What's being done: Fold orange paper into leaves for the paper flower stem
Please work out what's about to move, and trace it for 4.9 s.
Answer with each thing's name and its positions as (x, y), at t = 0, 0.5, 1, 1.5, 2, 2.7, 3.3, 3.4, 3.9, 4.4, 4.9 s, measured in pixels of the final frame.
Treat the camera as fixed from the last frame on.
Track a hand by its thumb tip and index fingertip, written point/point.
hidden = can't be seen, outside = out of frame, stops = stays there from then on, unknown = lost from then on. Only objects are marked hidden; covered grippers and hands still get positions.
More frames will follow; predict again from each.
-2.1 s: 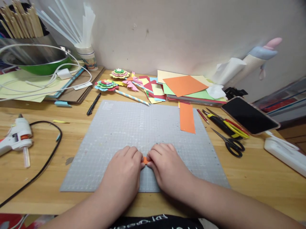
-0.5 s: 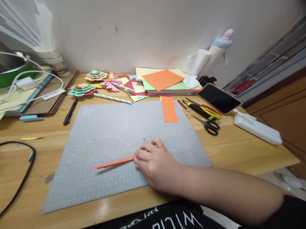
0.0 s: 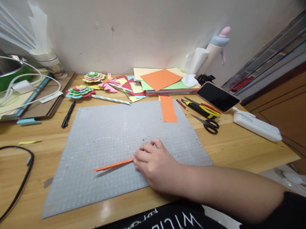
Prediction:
pleated orange paper: (132, 160) (132, 159) (133, 159) (133, 159) (133, 159) (130, 162) (129, 148) (127, 144) (129, 155) (133, 160) (133, 159)
right hand: (141, 165)/(137, 166) (140, 165)/(136, 165) (142, 165)/(138, 162) (165, 147)/(168, 155) (135, 173)/(130, 159) (135, 173)/(131, 160) (145, 160)/(137, 163) (141, 162)/(137, 159) (142, 159)/(137, 156) (140, 167)/(139, 161) (137, 160)/(138, 161)

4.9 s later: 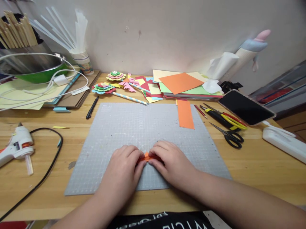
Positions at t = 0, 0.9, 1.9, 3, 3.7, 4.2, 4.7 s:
pleated orange paper: (147, 157) (147, 162) (148, 162) (149, 162) (149, 161) (154, 145) (154, 143)
left hand: (144, 160)/(144, 162) (145, 161)/(145, 166) (142, 163)/(145, 168) (146, 156)/(143, 161) (143, 172)/(149, 165) (130, 148)/(128, 141) (154, 140)/(155, 141)
right hand: (151, 159)/(152, 160) (152, 161)/(152, 164) (153, 163)/(154, 165) (151, 165)/(153, 167) (153, 162)/(154, 168) (156, 146)/(159, 148) (154, 141)/(157, 143)

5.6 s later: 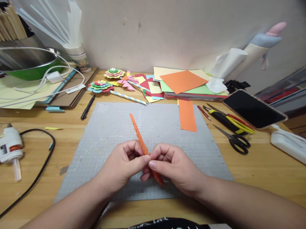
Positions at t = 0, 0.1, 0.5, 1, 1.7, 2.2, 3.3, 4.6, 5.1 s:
pleated orange paper: (147, 154) (147, 155) (148, 156) (153, 157) (151, 158) (148, 155) (152, 154) stops
left hand: (154, 157)/(142, 160) (154, 159)/(142, 161) (156, 159)/(150, 161) (154, 159)/(152, 157) (156, 164)/(153, 162) (150, 154)/(151, 151) (153, 155)/(153, 156) (156, 162)/(154, 164) (156, 161)/(150, 165)
right hand: (147, 164)/(153, 163) (147, 165)/(154, 164) (146, 167)/(156, 164) (155, 158)/(155, 162) (152, 163)/(157, 164) (150, 161)/(152, 159) (153, 156)/(156, 160) (154, 159)/(159, 165) (153, 158)/(159, 164)

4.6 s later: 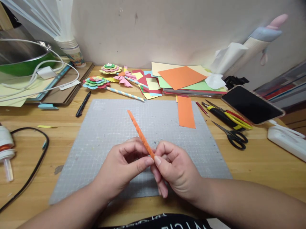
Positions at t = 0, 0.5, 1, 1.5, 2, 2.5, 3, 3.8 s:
pleated orange paper: (153, 155) (151, 153) (151, 153) (147, 154) (152, 155) (147, 157) (150, 154) (148, 165)
left hand: (154, 159)/(151, 161) (153, 159)/(147, 162) (152, 158)/(146, 163) (151, 151)/(144, 158) (146, 148)/(143, 164) (149, 154)/(150, 155) (148, 152)/(150, 147) (154, 170)/(145, 163)
right hand: (152, 157)/(157, 162) (151, 156)/(157, 162) (149, 156)/(157, 163) (145, 157)/(150, 161) (152, 157)/(155, 161) (148, 161)/(152, 164) (152, 158)/(149, 164) (156, 165)/(152, 170)

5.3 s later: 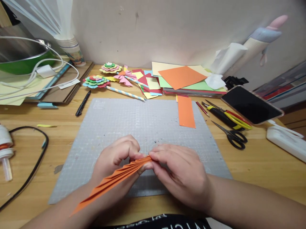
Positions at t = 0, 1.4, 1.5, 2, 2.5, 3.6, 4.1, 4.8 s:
pleated orange paper: (147, 158) (144, 153) (144, 153) (149, 154) (149, 151) (149, 157) (153, 156) (151, 159)
left hand: (150, 162)/(140, 168) (148, 159)/(140, 162) (148, 158)/(142, 158) (149, 156)/(150, 147) (150, 154)/(151, 147) (153, 158)/(144, 161) (154, 158)/(149, 158) (154, 161)/(151, 157)
right hand: (154, 164)/(148, 161) (157, 162)/(147, 151) (157, 154)/(149, 148) (152, 152)/(150, 162) (152, 150)/(150, 159) (147, 163)/(147, 169) (148, 162)/(153, 169) (153, 163)/(151, 173)

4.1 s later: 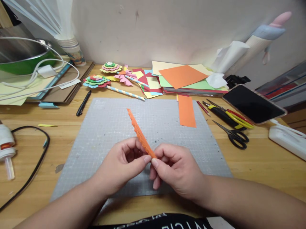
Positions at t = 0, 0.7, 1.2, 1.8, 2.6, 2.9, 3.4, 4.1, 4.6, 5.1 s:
pleated orange paper: (153, 156) (151, 159) (151, 154) (149, 155) (147, 148) (147, 145) (144, 143) (148, 151) stops
left hand: (154, 158)/(149, 157) (154, 161)/(151, 157) (153, 155)/(149, 155) (152, 157)/(145, 159) (137, 151)/(142, 138) (140, 150)/(141, 149) (145, 147)/(144, 146) (152, 153)/(148, 155) (150, 152)/(149, 161) (151, 155)/(149, 164)
right hand: (148, 161)/(153, 169) (153, 162)/(151, 172) (148, 159)/(152, 166) (150, 158)/(150, 166) (154, 152)/(155, 156) (160, 148)/(154, 141) (173, 148)/(180, 144) (149, 152)/(149, 150) stops

